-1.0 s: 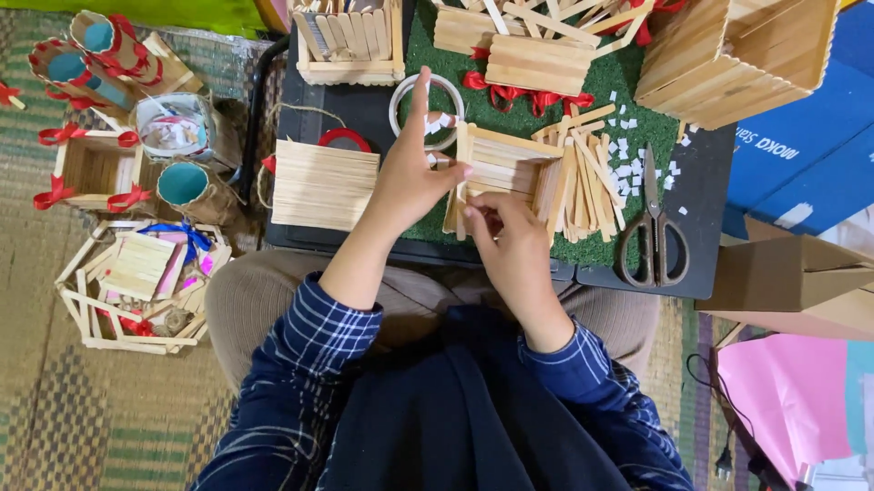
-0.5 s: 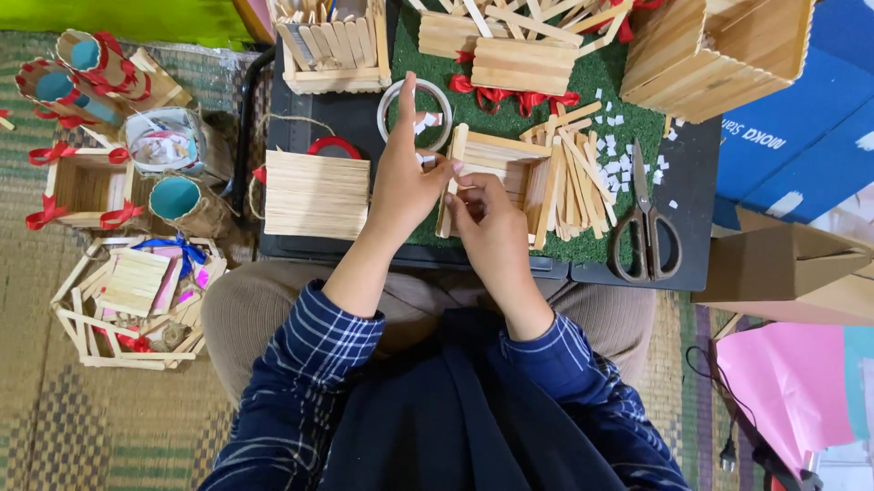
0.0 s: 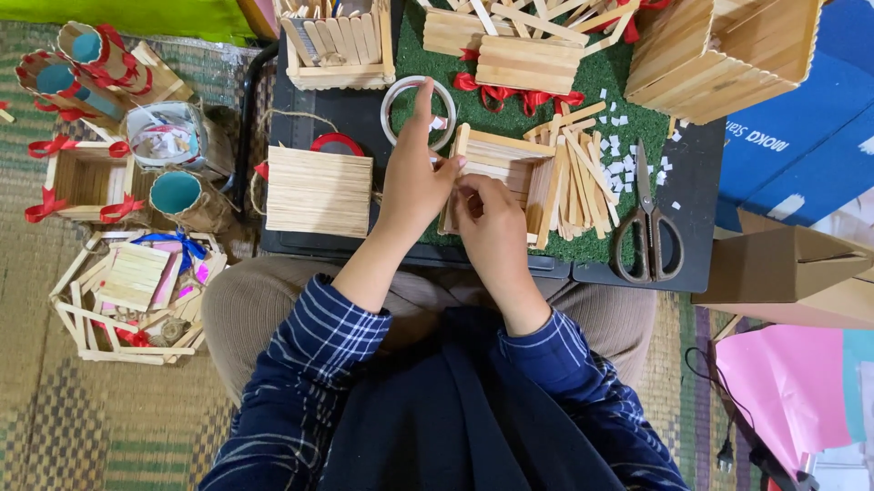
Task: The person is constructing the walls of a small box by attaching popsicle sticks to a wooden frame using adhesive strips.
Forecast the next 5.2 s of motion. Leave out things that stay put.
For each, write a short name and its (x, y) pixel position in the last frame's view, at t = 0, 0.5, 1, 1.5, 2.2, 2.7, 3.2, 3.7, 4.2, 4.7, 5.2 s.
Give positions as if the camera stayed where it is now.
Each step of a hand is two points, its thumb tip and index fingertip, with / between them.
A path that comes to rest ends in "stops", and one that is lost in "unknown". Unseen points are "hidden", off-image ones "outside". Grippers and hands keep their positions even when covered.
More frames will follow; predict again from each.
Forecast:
left hand: (460, 163)/(429, 81) (456, 162)/(427, 81) (455, 163)/(425, 82) (455, 163)/(430, 84) (456, 164)/(435, 86) (457, 164)/(434, 85) (456, 162)/(435, 84) (461, 163)/(435, 88) (462, 167)/(442, 88) (469, 168)/(458, 91) (459, 170)/(467, 97)
right hand: (459, 201)/(462, 185) (462, 202)/(457, 187) (454, 235)/(439, 228) (456, 232)/(444, 228) (459, 239)/(445, 232) (457, 239)/(444, 231) (458, 237)/(442, 230) (458, 238)/(442, 225) (476, 218)/(467, 211) (477, 220)/(463, 204) (474, 220)/(466, 211)

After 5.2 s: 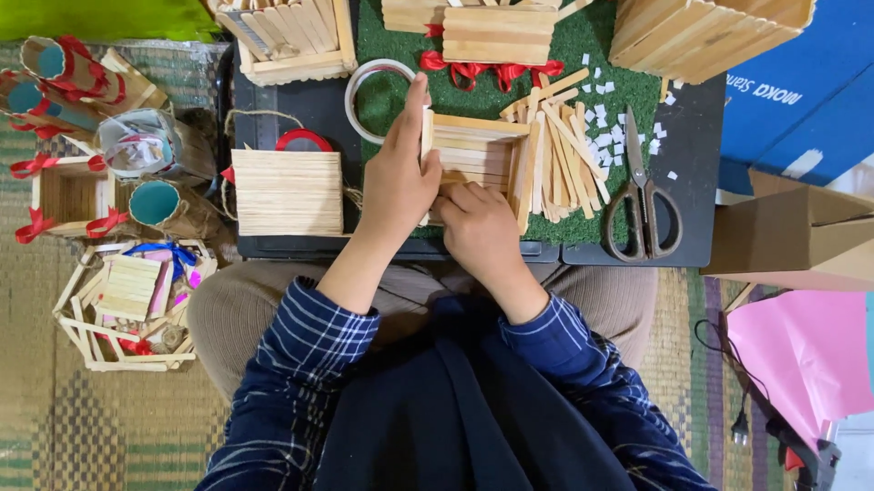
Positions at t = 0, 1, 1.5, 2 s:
popsicle stick: hidden hidden (572, 142) (469, 194)
left hand: (429, 159)/(420, 81) (432, 145)/(395, 78) (441, 144)/(408, 80) (471, 204)/(421, 88)
right hand: (448, 212)/(439, 202) (574, 177)/(575, 168) (583, 164)/(586, 156) (499, 209)/(488, 199)

